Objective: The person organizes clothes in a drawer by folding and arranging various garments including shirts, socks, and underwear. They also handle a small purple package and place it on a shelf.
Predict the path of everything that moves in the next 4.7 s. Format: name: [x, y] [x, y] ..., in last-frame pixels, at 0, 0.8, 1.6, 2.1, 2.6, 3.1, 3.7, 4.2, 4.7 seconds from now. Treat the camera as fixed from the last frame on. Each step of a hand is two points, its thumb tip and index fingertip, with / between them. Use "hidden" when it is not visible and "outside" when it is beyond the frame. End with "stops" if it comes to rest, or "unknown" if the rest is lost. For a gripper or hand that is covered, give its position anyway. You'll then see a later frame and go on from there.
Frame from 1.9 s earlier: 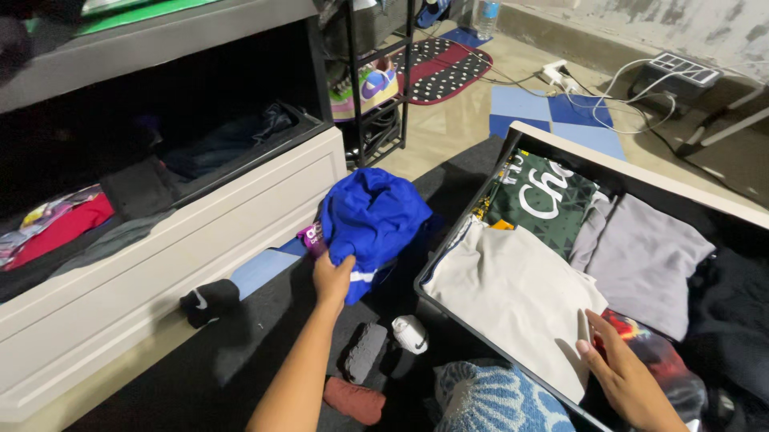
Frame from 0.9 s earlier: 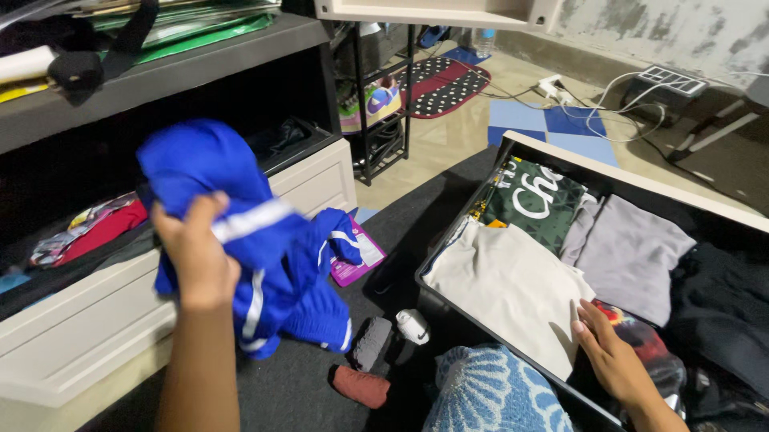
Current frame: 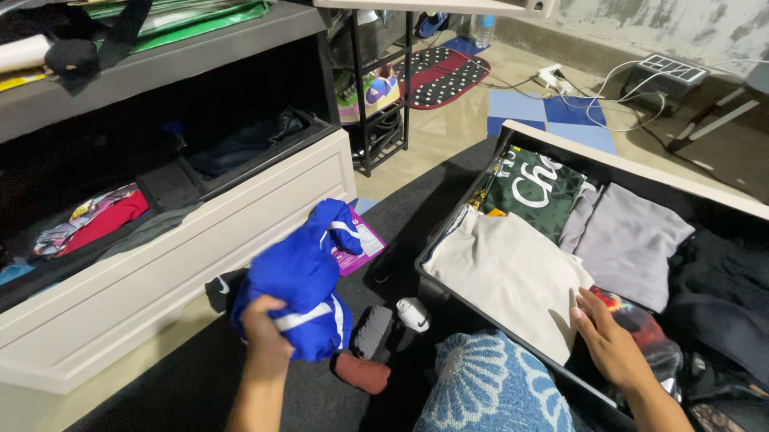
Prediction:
blue jersey with white stripes: [300, 286] [420, 236] stops
rust-red rolled socks: [362, 373] [373, 381] [410, 273] [436, 197] [619, 309] [622, 321] [615, 312] [614, 299] [706, 306]
gray textured rolled socks: [373, 331] [372, 333] [411, 237] [439, 169] [626, 291] [620, 289] [619, 291] [633, 288] [699, 307]
white rolled Nike socks: [413, 314] [403, 309] [575, 256] [757, 361] [698, 338] [701, 306] [651, 291] [728, 292] outside
black loosely rolled socks: hidden hidden [568, 299] [729, 404] [665, 368] [659, 352] [692, 340] [720, 330] outside
black rolled socks with white edging: hidden hidden hidden [467, 187] hidden hidden [626, 342] [636, 323] [761, 304]
left hand: [277, 300]/[284, 275] [359, 382]/[376, 348] [392, 256]/[383, 234] [457, 207]/[429, 162] [626, 338]/[609, 276] [604, 361]/[628, 295] [608, 348]/[615, 301] [611, 332]/[612, 295] [730, 320]/[727, 283]
right hand: [577, 314]/[583, 294] [406, 374]/[395, 312] [590, 295]/[587, 278] [762, 398]/outside [685, 373]/[694, 368] [625, 384]/[666, 320] [637, 311]/[664, 288] [714, 299]/[754, 284] outside

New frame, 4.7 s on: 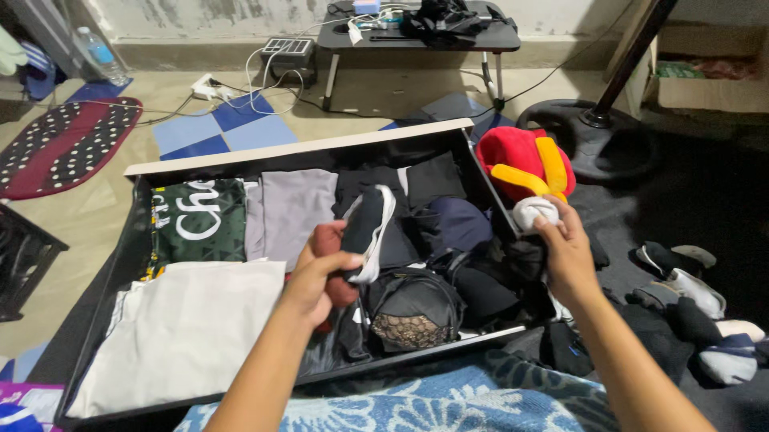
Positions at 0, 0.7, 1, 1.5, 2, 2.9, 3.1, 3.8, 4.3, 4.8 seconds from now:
rust-red rolled socks: [334, 264] [433, 243] [430, 242] [427, 243] [424, 238] [349, 246] [407, 264] [405, 209] [405, 183] [411, 185]
gray textured rolled socks: [359, 244] [422, 216] [419, 217] [416, 216] [423, 209] [376, 205] [425, 213] [426, 178] stops
white rolled Nike socks: [535, 215] [472, 228] [473, 224] stops
black loosely rolled socks: [526, 256] [514, 255] [508, 254] [499, 253] [487, 250] [499, 244] stops
black rolled socks with white edging: [368, 230] [448, 231] [446, 230] [443, 230] [450, 228] [500, 213] [456, 216] [451, 165] [451, 176] [451, 176]
left hand: [355, 261]/[347, 225] [438, 264]/[425, 227] [437, 263]/[422, 228] [434, 261]/[418, 227] [439, 258]/[421, 222] [364, 223]/[354, 201] [422, 250]/[414, 223] [429, 202]/[425, 166] stops
right hand: [539, 219]/[542, 197] [459, 258]/[467, 213] [465, 258]/[479, 202] [499, 269]/[504, 235] [489, 250]/[497, 237] [513, 208]/[488, 197] [432, 241]/[462, 202] [447, 195]/[449, 162] [572, 204]/[569, 200] [591, 279]/[611, 249]

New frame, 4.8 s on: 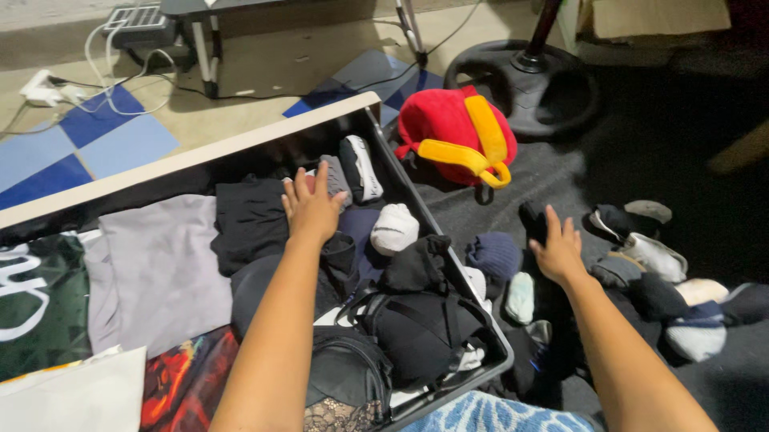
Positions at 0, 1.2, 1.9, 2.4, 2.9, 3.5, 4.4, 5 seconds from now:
black tightly rolled socks: [535, 221] hidden hidden hidden hidden [288, 177] [287, 197] [287, 197]
navy ribbed rolled socks: [493, 254] [493, 254] [528, 225] [549, 229] stops
pale mint rolled socks: [519, 298] [519, 298] [519, 298] [514, 296] [568, 243] [584, 282] hidden hidden
dark gray undershorts: hidden hidden hidden hidden hidden [484, 373] [504, 355] [518, 341]
black socks with gray striped toe: [535, 348] [535, 348] [535, 348] [535, 348] [535, 348] [535, 348] [546, 300] [557, 287]
left hand: [346, 195]/[323, 162] [330, 191]/[297, 166] [327, 191]/[299, 165] [326, 193]/[298, 166] [326, 189]/[299, 162] [312, 186]/[294, 156] [335, 329]/[338, 288] [318, 338]/[322, 301]
right hand: [532, 244]/[547, 209] [551, 178]/[548, 157] [513, 239]/[544, 209] [492, 289]/[504, 267] [544, 239]/[556, 221] [543, 275]/[559, 253] [529, 349]/[521, 311] [554, 371]/[542, 301]

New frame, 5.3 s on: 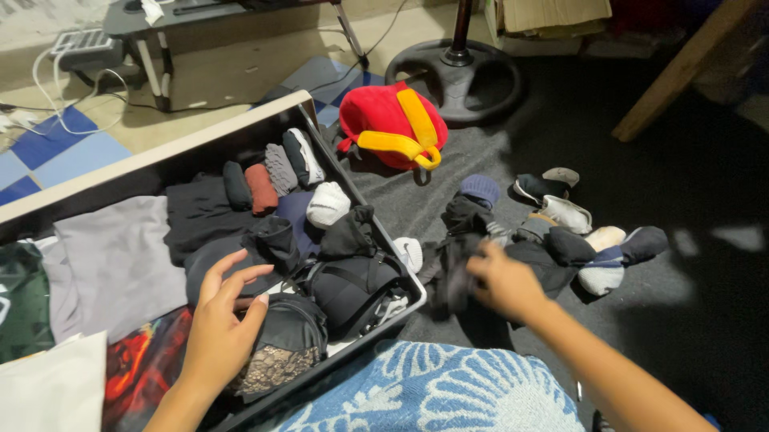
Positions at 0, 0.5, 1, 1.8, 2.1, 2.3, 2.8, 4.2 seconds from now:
dark gray undershorts: [460, 278] [457, 215] [368, 203] [254, 215] [221, 210] [190, 217] [172, 280] [209, 278]
left hand: [262, 296]/[269, 267] [292, 272]/[297, 232] [333, 168]/[351, 125] [11, 222]/[44, 188] outside/[3, 210] outside [95, 148]/[134, 150] [166, 291]/[134, 290]
right hand: [476, 295]/[469, 268] [446, 185]/[466, 171] [300, 86]/[335, 90] [382, 138]/[400, 117] [339, 137]/[336, 75] [344, 122]/[378, 80] [123, 222]/[128, 162] [237, 251]/[259, 216]

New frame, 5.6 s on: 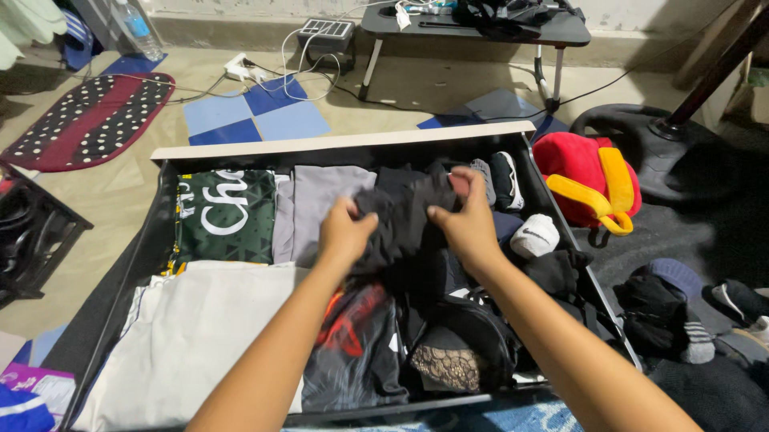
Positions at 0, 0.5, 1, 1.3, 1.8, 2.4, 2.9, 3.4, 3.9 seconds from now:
dark gray undershorts: [402, 222] [413, 176] [409, 184] [397, 192] stops
white and black Nike socks: hidden hidden hidden hidden hidden [679, 249] [562, 227] [537, 212] [661, 282]
left hand: [375, 216]/[355, 214] [386, 175]/[375, 161] [430, 197]/[443, 168] [424, 205]/[423, 175] [419, 213]/[413, 186] [417, 207]/[416, 179] [538, 205]/[551, 203] [526, 203]/[518, 178] [681, 269]/[664, 251]
right hand: [430, 213]/[454, 172] [450, 187]/[442, 180] [437, 207]/[434, 179] [502, 193]/[482, 173] [551, 309]/[556, 281] [699, 244]/[680, 214] [580, 228]/[560, 184] [558, 238]/[558, 196] [656, 287]/[653, 283]

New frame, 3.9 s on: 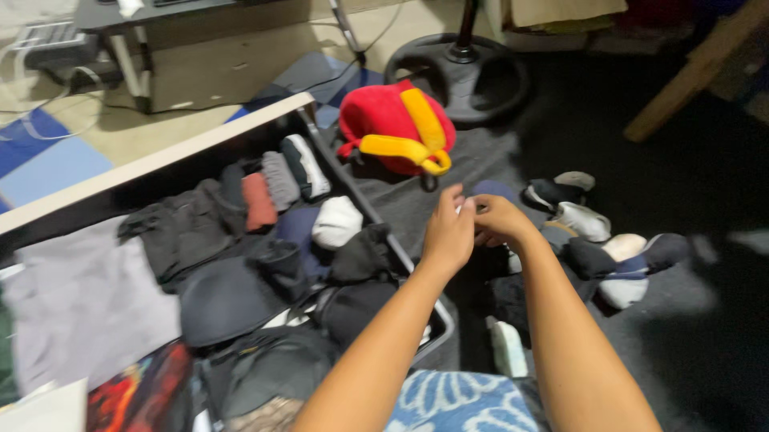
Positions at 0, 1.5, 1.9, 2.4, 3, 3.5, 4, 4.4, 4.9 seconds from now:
white and black Nike socks: [466, 210] hidden hidden hidden hidden hidden [432, 226] stops
light gray folded socks: [584, 220] [448, 203] [422, 206] [425, 204] [429, 205] [433, 202] [316, 179] [155, 227] [139, 223]
dark folded socks with white trim: [550, 194] hidden [445, 207] [446, 207] [444, 209] [455, 209] [370, 178] [211, 212] [223, 197]
gray rolled socks with tan band: [556, 234] hidden [525, 222] [498, 210] stops
black balled socks: [589, 257] [589, 257] [589, 257] [564, 236] [551, 228] stops
cream rolled socks: [625, 247] [625, 247] [625, 247] [625, 247] [611, 249] [598, 250] [436, 152] [220, 198] [215, 174]
dark navy folded socks: [664, 252] [664, 252] [664, 252] [664, 252] [664, 252] [621, 235] [432, 110] [207, 155] [201, 130]
left hand: [467, 196]/[455, 183] [473, 202]/[449, 197] [457, 204]/[439, 191] [458, 205]/[442, 192] [461, 206]/[446, 193] [462, 206]/[447, 194] [338, 186]/[334, 173] [168, 210]/[122, 195] [215, 224]/[195, 188]
right hand: [468, 213]/[468, 209] [483, 200]/[487, 188] [508, 236]/[538, 221] [583, 223]/[585, 215] [614, 232]/[628, 211] [591, 246]/[611, 228] [415, 135]/[434, 113] [196, 196]/[215, 159] [190, 166]/[206, 136]

